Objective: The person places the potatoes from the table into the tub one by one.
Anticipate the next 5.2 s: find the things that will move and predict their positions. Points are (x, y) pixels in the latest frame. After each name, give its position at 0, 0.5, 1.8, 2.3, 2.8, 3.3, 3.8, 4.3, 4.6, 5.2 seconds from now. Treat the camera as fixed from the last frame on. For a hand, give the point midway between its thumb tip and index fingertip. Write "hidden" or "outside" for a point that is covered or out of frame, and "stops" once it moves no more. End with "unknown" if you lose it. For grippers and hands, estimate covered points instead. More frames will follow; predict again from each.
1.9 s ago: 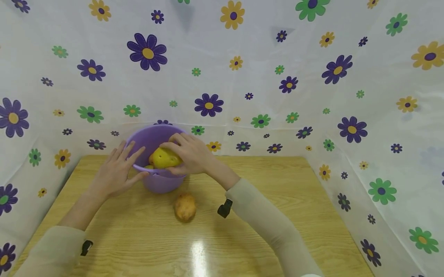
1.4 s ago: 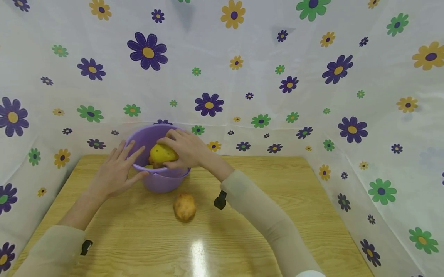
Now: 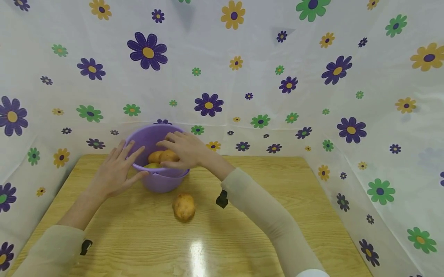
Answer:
right hand: (163, 154) (168, 160) (178, 188) (179, 202) (179, 211) (178, 211) (178, 209) (179, 210) (181, 211) (185, 211)

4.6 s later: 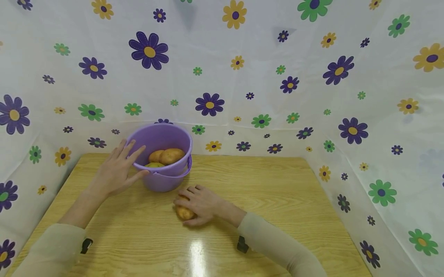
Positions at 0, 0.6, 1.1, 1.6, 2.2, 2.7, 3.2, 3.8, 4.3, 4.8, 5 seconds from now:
orange-brown potato: (186, 209) (189, 210) (191, 207) (193, 204) (193, 202) (190, 197) (188, 188) (184, 177) (180, 169) (171, 160) (168, 159)
right hand: (181, 210) (185, 211) (187, 208) (188, 206) (188, 203) (184, 199) (182, 191) (178, 180) (174, 171) (166, 163) (164, 161)

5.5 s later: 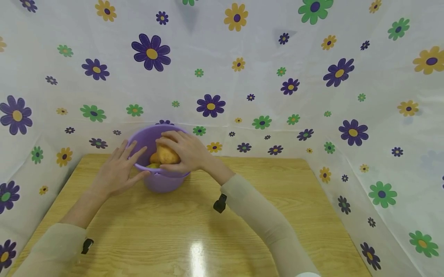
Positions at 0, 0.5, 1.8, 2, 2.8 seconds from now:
right hand: (163, 154) (160, 152) (159, 151) (166, 148) (186, 148)

